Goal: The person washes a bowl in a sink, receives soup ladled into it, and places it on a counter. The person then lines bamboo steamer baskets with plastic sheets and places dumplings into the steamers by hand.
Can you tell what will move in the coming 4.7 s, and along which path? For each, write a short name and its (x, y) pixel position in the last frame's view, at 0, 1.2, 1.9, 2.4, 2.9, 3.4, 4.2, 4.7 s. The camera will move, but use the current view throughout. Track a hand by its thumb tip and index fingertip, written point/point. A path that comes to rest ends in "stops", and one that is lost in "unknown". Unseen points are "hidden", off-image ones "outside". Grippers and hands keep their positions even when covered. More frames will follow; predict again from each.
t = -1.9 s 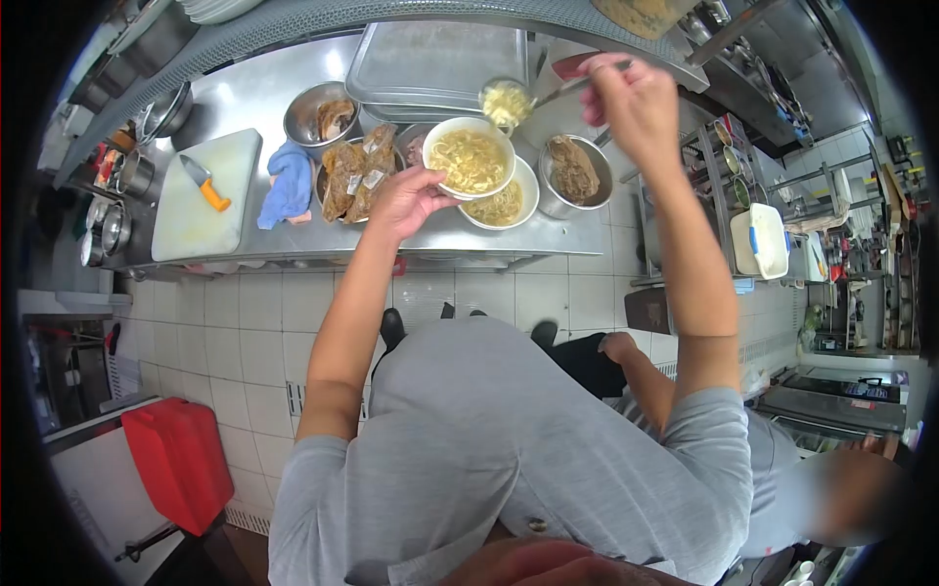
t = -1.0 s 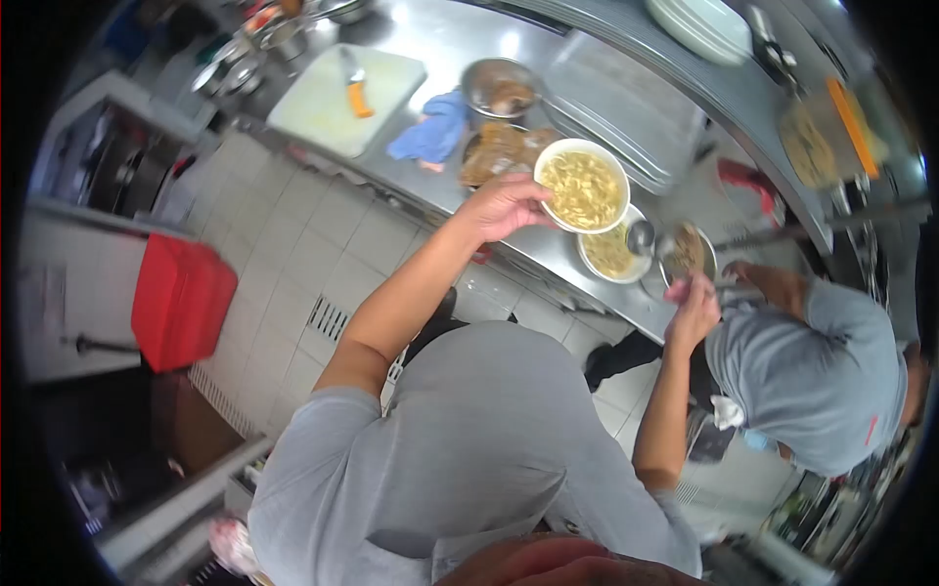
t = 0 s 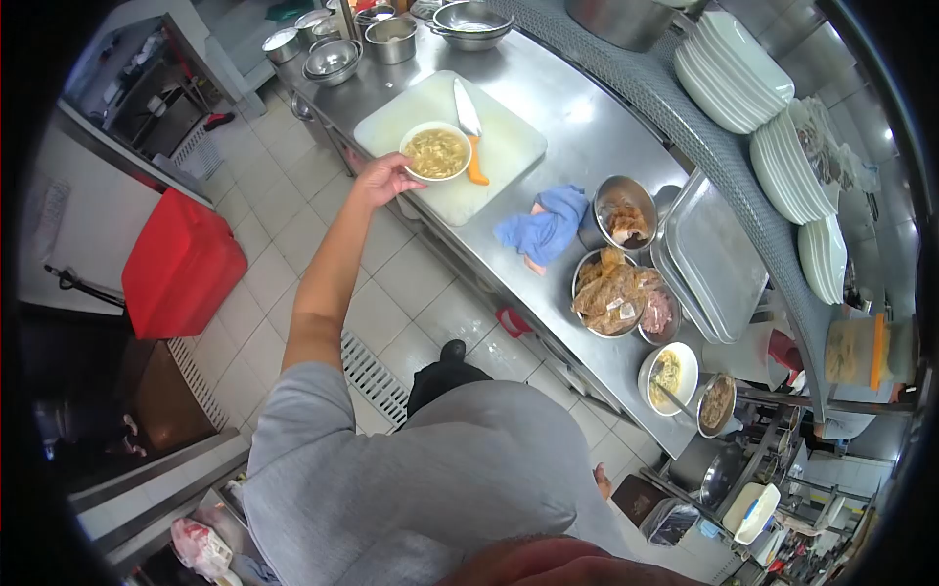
small white bowl of soup: (436, 152) (417, 115) stops
blue cloth: (543, 226) (543, 226) (545, 201) (562, 220) (552, 219) stops
left hand: (409, 158)/(415, 154) (396, 107)/(400, 108) (477, 170)/(509, 132) (540, 210)/(551, 206) (463, 357)/(475, 368) (400, 508)/(378, 493) (386, 476)/(380, 455) (368, 427)/(377, 408)
right hand: (606, 463)/(591, 471) (496, 236)/(515, 232) (530, 216)/(541, 212) (521, 263)/(531, 260) (371, 413)/(367, 408) (387, 501)/(422, 475) (371, 445)/(390, 449) (360, 382)/(376, 374)

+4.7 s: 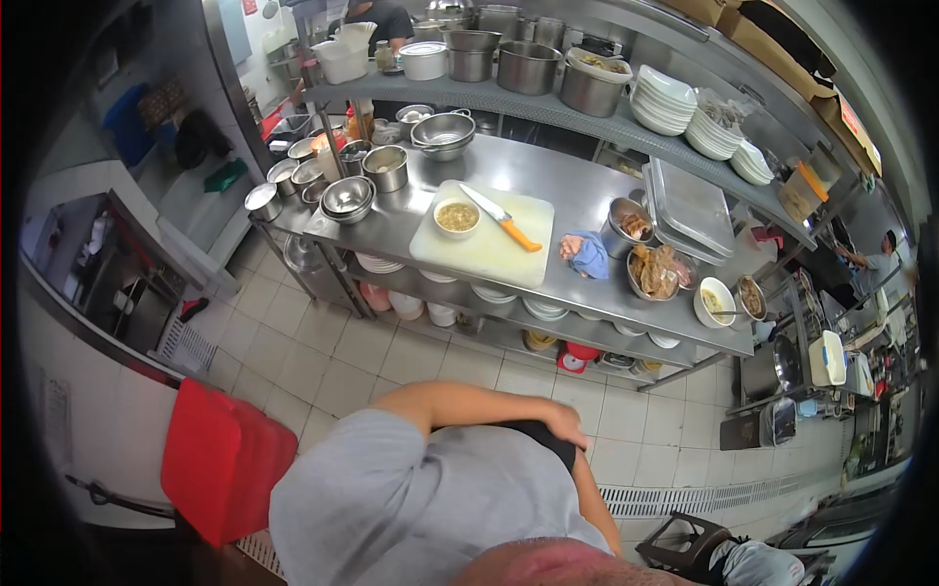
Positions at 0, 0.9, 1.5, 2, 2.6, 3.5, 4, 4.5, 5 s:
left hand: (586, 444)/(572, 438) (386, 370)/(412, 399) (253, 292)/(260, 289) (216, 248)/(223, 249) (174, 226)/(178, 228) (199, 170)/(203, 172) (249, 121)/(253, 123) (281, 90)/(284, 92) (304, 76)/(307, 79)
right hand: (543, 432)/(544, 424) (397, 400)/(393, 396) (363, 350)/(379, 345) (244, 245)/(251, 249) (200, 217)/(205, 225) (212, 161)/(215, 165) (249, 132)/(251, 136) (309, 89)/(309, 92) (362, 75)/(361, 77)

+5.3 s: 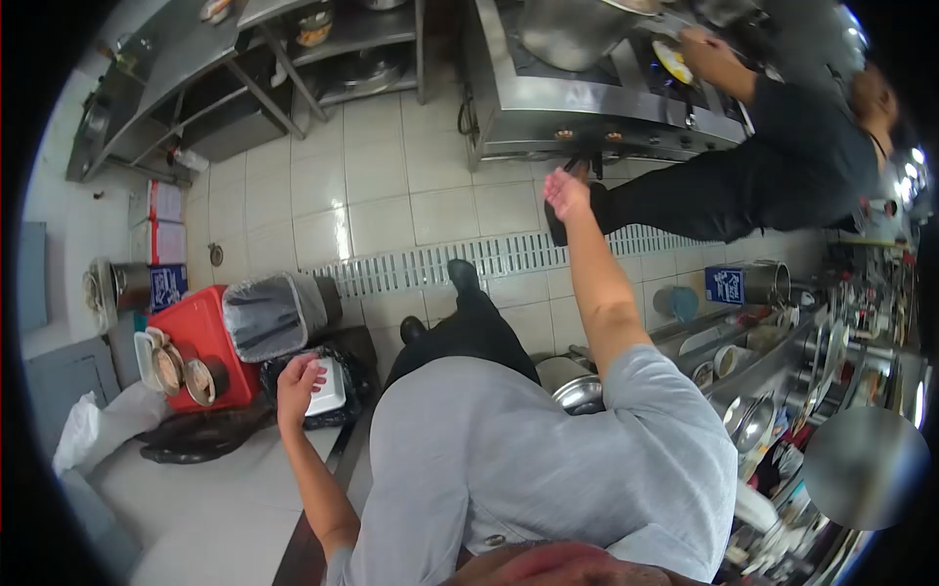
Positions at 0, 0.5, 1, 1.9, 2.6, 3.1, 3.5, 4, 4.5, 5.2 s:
left hand: (314, 362)/(316, 357) (333, 362)/(335, 362) (332, 349)/(336, 351) (296, 332)/(302, 287) (532, 554)/(549, 539) outside outside outside outside outside
right hand: (557, 167)/(553, 172) (568, 128)/(566, 136) (564, 131)/(565, 133) (503, 248)/(509, 246) (517, 496)/(515, 492) (466, 574)/(459, 572) outside outside outside (575, 581)/(572, 574)

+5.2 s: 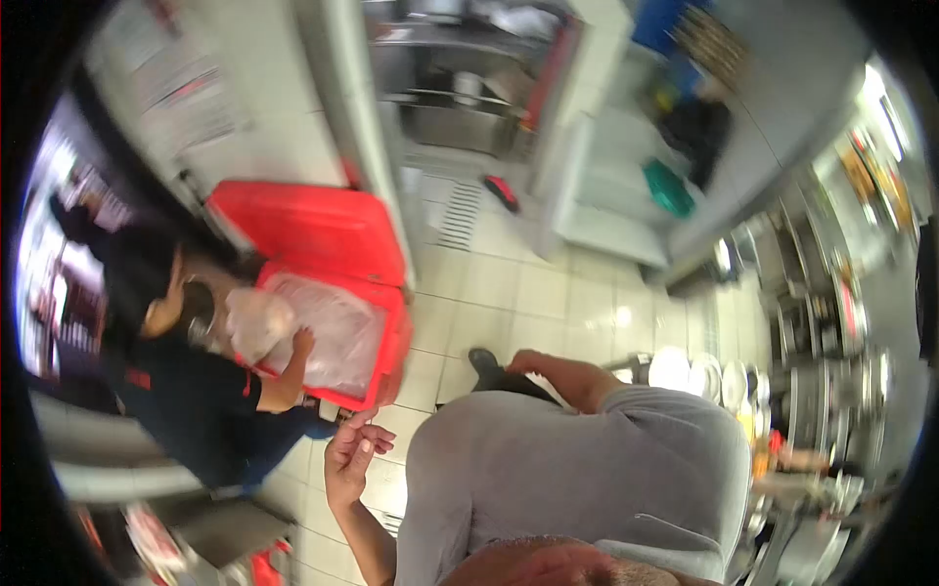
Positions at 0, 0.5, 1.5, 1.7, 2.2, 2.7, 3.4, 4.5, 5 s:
left hand: (371, 441)/(372, 411) (606, 247)/(601, 251) (731, 212)/(732, 221) (756, 234)/(754, 241) (787, 253)/(785, 260) (771, 263)/(765, 265) (752, 265)/(747, 268) (761, 268)/(753, 269) (760, 269)/(754, 271)
right hand: (501, 372)/(519, 374) (559, 305)/(562, 315) (681, 274)/(672, 281) (701, 282)/(692, 288) (764, 312)/(760, 317) (798, 349)/(796, 352) (784, 372)/(782, 376) (780, 356)/(777, 364) (778, 357)/(775, 366)

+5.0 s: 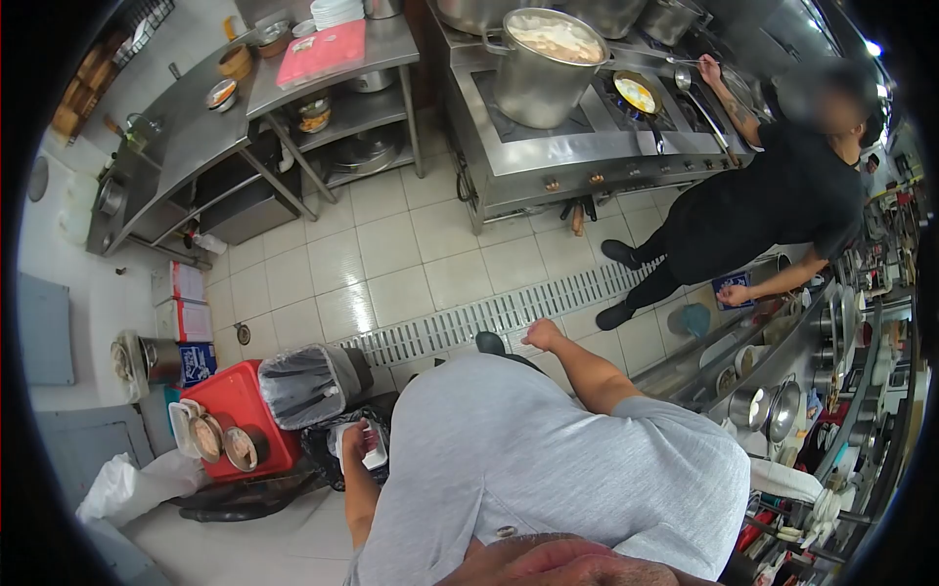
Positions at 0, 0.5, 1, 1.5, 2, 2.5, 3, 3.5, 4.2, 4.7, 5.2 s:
left hand: (362, 416)/(370, 423) (361, 418)/(368, 424) (357, 416)/(365, 422) (368, 396)/(379, 397) (380, 396)/(390, 395) (378, 385)/(387, 385) (372, 377)/(381, 376) (334, 363)/(337, 349) (410, 346)/(430, 318) (429, 317)/(446, 323) (365, 368)/(361, 370)
right hand: (520, 343)/(532, 340) (517, 343)/(529, 341) (526, 323)/(529, 323) (550, 197)/(562, 196) (550, 183)/(554, 185) (547, 184)/(552, 187) (532, 212)/(537, 216) (518, 377)/(534, 385) (483, 339)/(468, 336) (469, 336)/(461, 325) (418, 361)/(419, 343)

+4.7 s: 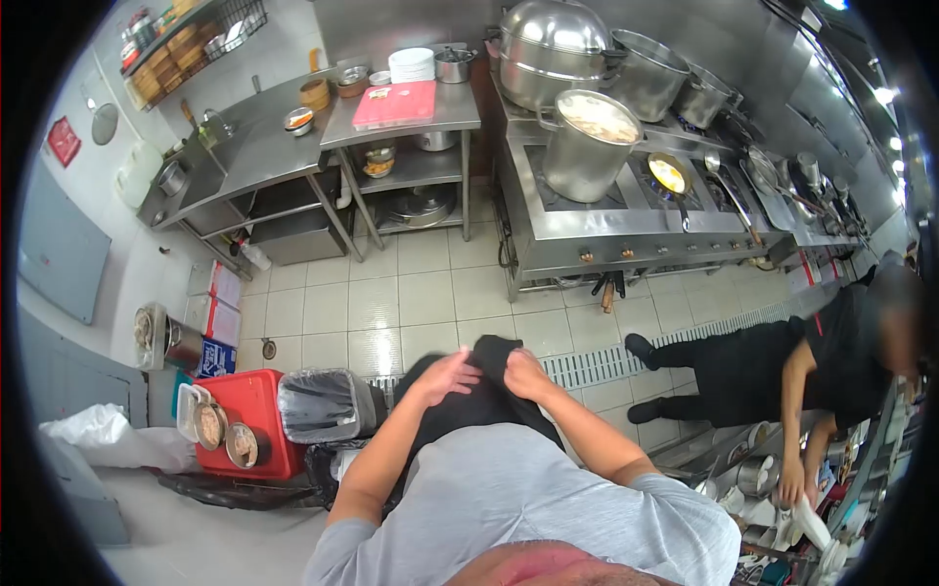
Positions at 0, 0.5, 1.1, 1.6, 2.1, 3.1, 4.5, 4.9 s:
steel bowl of carrot strips: (299, 122) (299, 122) (299, 122) (299, 122) (299, 122) (317, 104) (352, 95) (352, 95)
left hand: (463, 345)/(476, 358) (395, 381)/(389, 385) (287, 239)/(291, 249) (271, 147)/(272, 162) (283, 123)/(286, 135) (304, 112)/(304, 116) (322, 202)/(320, 213) (284, 239)/(284, 251)
right hand: (496, 366)/(490, 358) (443, 389)/(447, 374) (501, 391)/(506, 394) (422, 213)/(430, 216) (383, 160)/(390, 164) (413, 108)/(423, 117) (585, 263)/(586, 269) (592, 250)/(588, 253)

